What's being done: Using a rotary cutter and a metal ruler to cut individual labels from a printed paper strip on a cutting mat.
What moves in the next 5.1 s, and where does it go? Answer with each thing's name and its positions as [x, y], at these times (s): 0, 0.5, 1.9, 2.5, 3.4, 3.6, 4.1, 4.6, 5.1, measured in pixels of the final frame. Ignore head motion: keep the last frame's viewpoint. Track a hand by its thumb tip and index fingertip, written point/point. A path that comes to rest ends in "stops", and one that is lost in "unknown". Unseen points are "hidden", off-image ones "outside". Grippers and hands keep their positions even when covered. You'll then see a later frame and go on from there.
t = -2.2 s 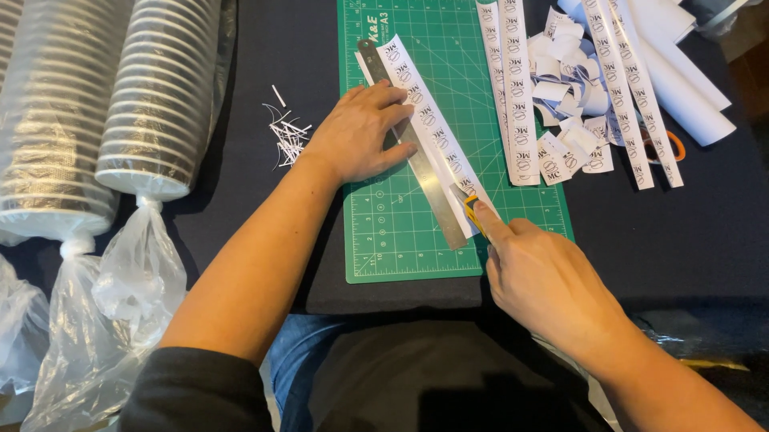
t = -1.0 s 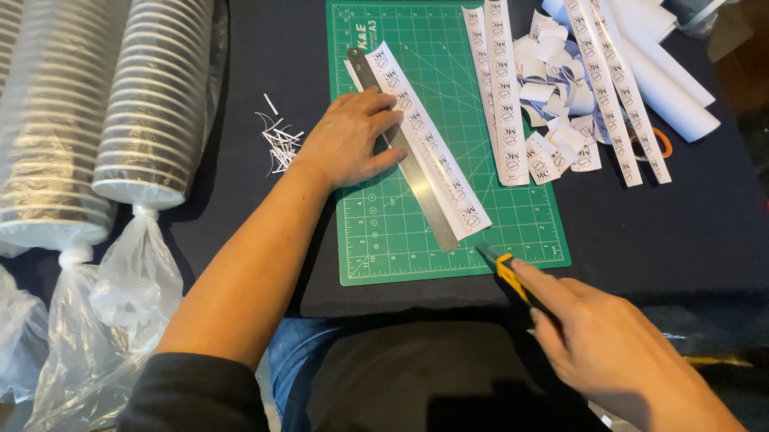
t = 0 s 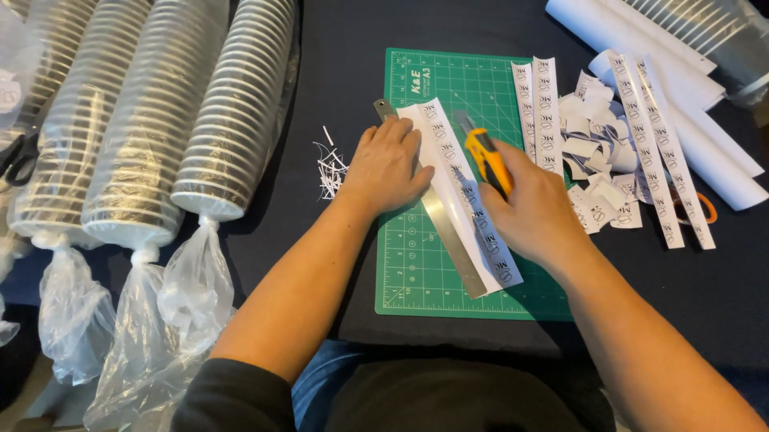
yellow and black utility knife: [484, 156] [444, 130] [446, 148] [456, 177] [485, 222] [516, 200] [567, 193] [482, 205] [617, 161]
metal ruler: [430, 202] [427, 199] [429, 198] [428, 197] [429, 199] [425, 203] [422, 206] [422, 210] [414, 207]
printed label strip: [469, 192] [476, 211] [480, 224] [452, 159] [462, 177] [469, 193] [525, 162] [559, 139] [559, 139]
blank white paper strip: [448, 198] [442, 195] [443, 194] [442, 192] [444, 195] [442, 200] [442, 202] [445, 203] [578, 89]
left hand: [433, 169]/[417, 136] [433, 169]/[423, 130] [437, 167]/[418, 130] [434, 167]/[430, 131] [432, 167]/[430, 131] [427, 171]/[419, 130] [421, 171]/[413, 131] [412, 166]/[414, 128] [409, 162]/[407, 120]
right hand: [486, 188]/[493, 152] [451, 151]/[445, 117] [456, 176]/[449, 144] [473, 204]/[460, 173] [506, 248]/[487, 209] [510, 240]/[529, 216] [546, 222]/[560, 229] [467, 237]/[491, 231] [609, 182]/[618, 169]

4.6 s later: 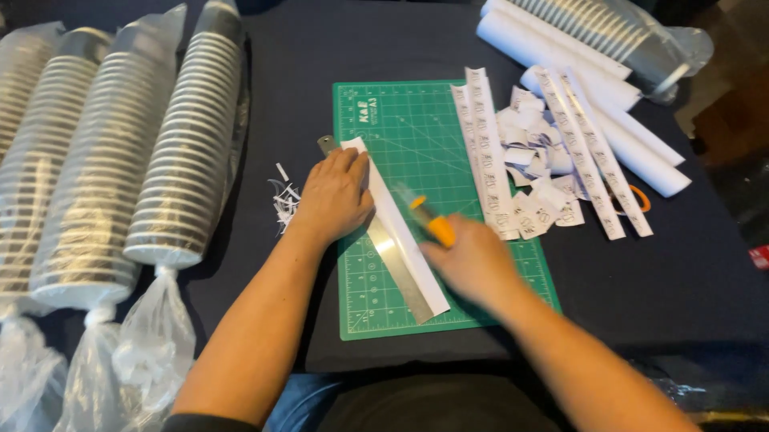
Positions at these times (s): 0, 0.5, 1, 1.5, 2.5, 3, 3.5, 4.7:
yellow and black utility knife: [433, 222] [550, 167] [672, 117] [658, 111] [636, 42] outside [522, 225] [533, 166]
metal ruler: [377, 233] [372, 230] [369, 231] [372, 230] [367, 235] [319, 248] [306, 218] [306, 218]
blank white paper strip: [395, 224] [494, 111] [659, 75] [645, 76] [630, 126] stops
rolled white label sheet: [559, 38] [559, 38] [559, 38] [559, 38] [562, 29] outside [387, 116] [386, 246]
left hand: [366, 192]/[365, 155] [364, 188]/[358, 148] [362, 187]/[359, 153] [360, 187]/[361, 153] [353, 195]/[360, 155] [313, 177]/[324, 150] [450, 154]/[416, 148] [478, 308]/[485, 297]
right hand: [422, 254]/[446, 245] [546, 187]/[553, 174] [682, 140]/[682, 129] [652, 130]/[664, 129] [619, 74]/[625, 56] outside [483, 216]/[486, 208] [498, 190]/[501, 172]

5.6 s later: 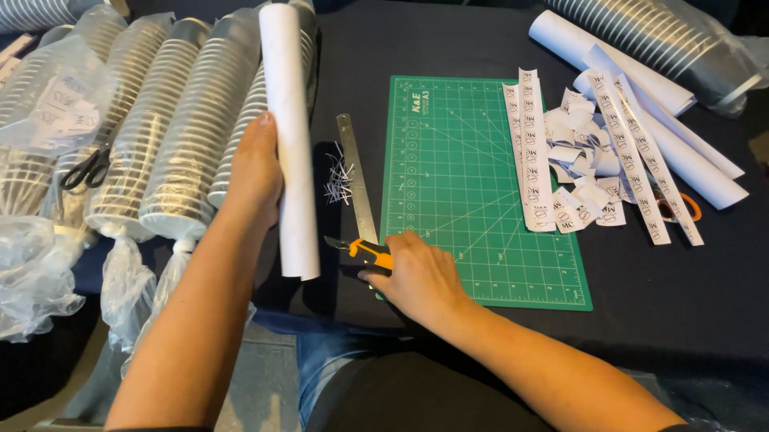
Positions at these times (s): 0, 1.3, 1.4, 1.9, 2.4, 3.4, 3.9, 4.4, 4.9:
yellow and black utility knife: [370, 253] [488, 246] [477, 223] [456, 220] [496, 210] [487, 233] [508, 219] stops
metal ruler: [359, 198] [442, 201] [432, 195] [410, 201] [433, 163] [422, 138] [461, 122] stops
rolled white label sheet: [290, 142] [352, 180] [359, 186] [333, 182] [354, 206] [434, 222] stops
left hand: [262, 114]/[273, 115] [346, 138]/[339, 120] [360, 145]/[354, 127] [315, 152]/[315, 138] [342, 161]/[368, 183] [456, 185]/[447, 206] [339, 161]/[330, 159] [341, 156]/[331, 157] [352, 159]/[351, 150]
right hand: [371, 278]/[389, 243] [495, 259]/[498, 227] [486, 243]/[493, 211] [460, 253]/[472, 252] [472, 227]/[463, 214] [481, 236]/[483, 205] [493, 225]/[505, 197] stops

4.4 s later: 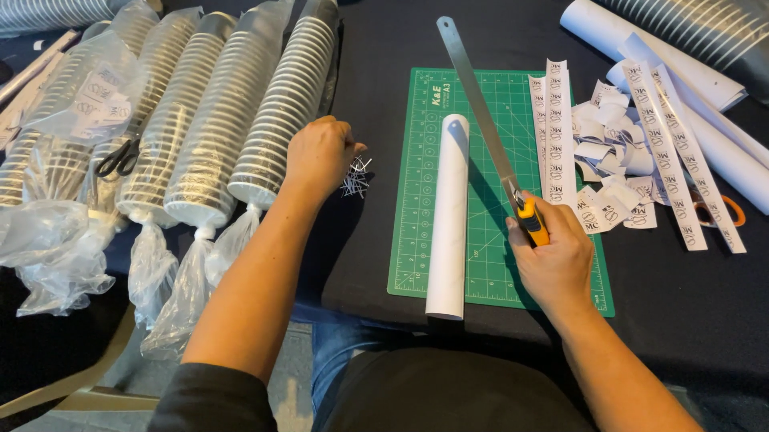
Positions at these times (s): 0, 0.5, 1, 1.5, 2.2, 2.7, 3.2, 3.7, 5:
yellow and black utility knife: [530, 218] [529, 221] [531, 221] [556, 213] [566, 226] [568, 238] [550, 249] [546, 244] [515, 220]
metal ruler: [481, 110] [478, 111] [479, 108] [505, 132] [513, 175] [515, 198] [495, 206] [494, 188] [474, 198]
rolled white label sheet: [449, 216] [449, 216] [449, 216] [446, 217] [444, 216] [444, 216] [442, 218] [462, 197] [438, 207]
pile of thin paper trimmings: [356, 178] [362, 178] [346, 173] [332, 168] stops
left hand: [357, 149]/[348, 149] [368, 152]/[368, 143] [355, 153]/[351, 144] [452, 204]/[443, 206] [548, 363]/[582, 355] [531, 428]/outside [456, 240]/[447, 230] [489, 205]/[482, 195] [436, 159]/[439, 138]
right hand: [512, 221]/[527, 196] [513, 221]/[528, 197] [513, 220]/[528, 196] [523, 229]/[528, 214] [527, 239]/[534, 229] [531, 257]/[537, 243] [512, 265]/[518, 248] [505, 257]/[489, 273] [492, 250]/[492, 237]

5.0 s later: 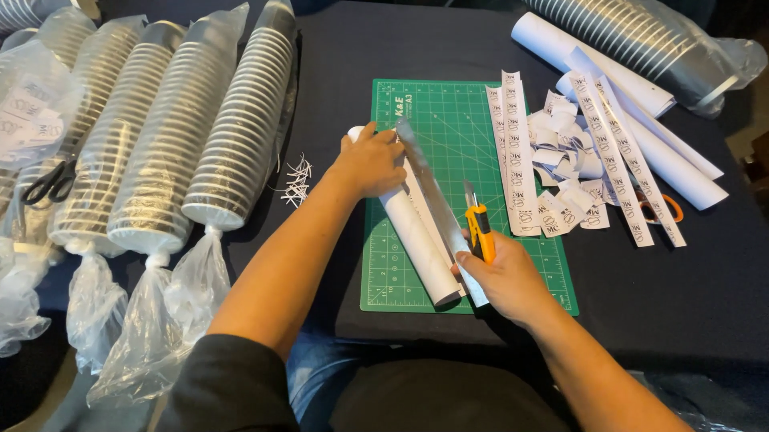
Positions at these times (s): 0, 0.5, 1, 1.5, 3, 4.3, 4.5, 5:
yellow and black utility knife: [481, 230] [459, 233] [477, 203] [467, 218] [454, 306] [468, 307] stops
metal ruler: [440, 210] [420, 220] [446, 212] [439, 218] [441, 221] [441, 217] stops
rolled white label sheet: [406, 218] [402, 225] [432, 214] [401, 223] [400, 229] stops
left hand: [401, 172]/[403, 150] [394, 183]/[406, 160] [432, 168]/[437, 154] [410, 190]/[397, 195] [449, 193]/[442, 152] [430, 189]/[413, 139] stops
right hand: [460, 261]/[459, 247] [453, 254]/[456, 243] [474, 233]/[483, 231] [477, 242]/[475, 226] [482, 318]/[470, 282] [485, 317]/[475, 284] [486, 316]/[475, 285] [487, 314]/[483, 296]

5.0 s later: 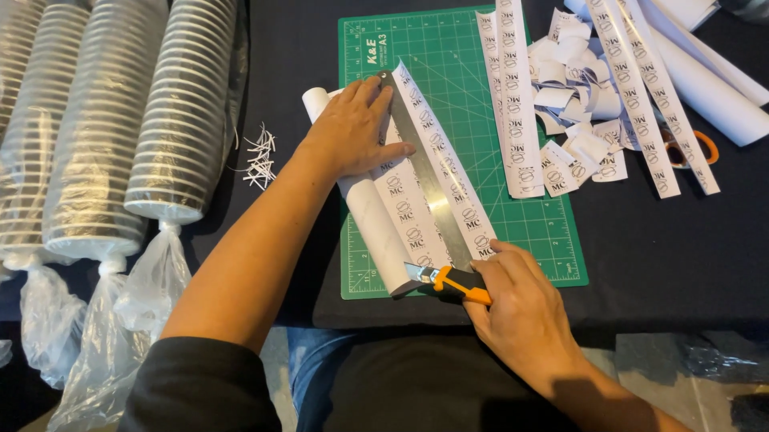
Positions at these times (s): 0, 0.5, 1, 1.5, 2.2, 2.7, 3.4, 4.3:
yellow and black utility knife: [459, 284] [459, 284] [460, 301] [461, 298] [459, 297] [459, 297] [458, 296] [518, 187]
left hand: [413, 148]/[389, 86] [414, 147]/[389, 86] [415, 149]/[390, 87] [415, 148]/[390, 87] [414, 150]/[389, 88] [413, 150]/[388, 89] [413, 150]/[388, 88] [444, 204]/[395, 131]
right hand: [481, 288]/[476, 269] [483, 290]/[477, 266] [482, 307]/[475, 264] [491, 297]/[480, 278] [483, 293]/[477, 284] [493, 298]/[478, 286] [496, 301]/[475, 283] [494, 207]/[519, 222]

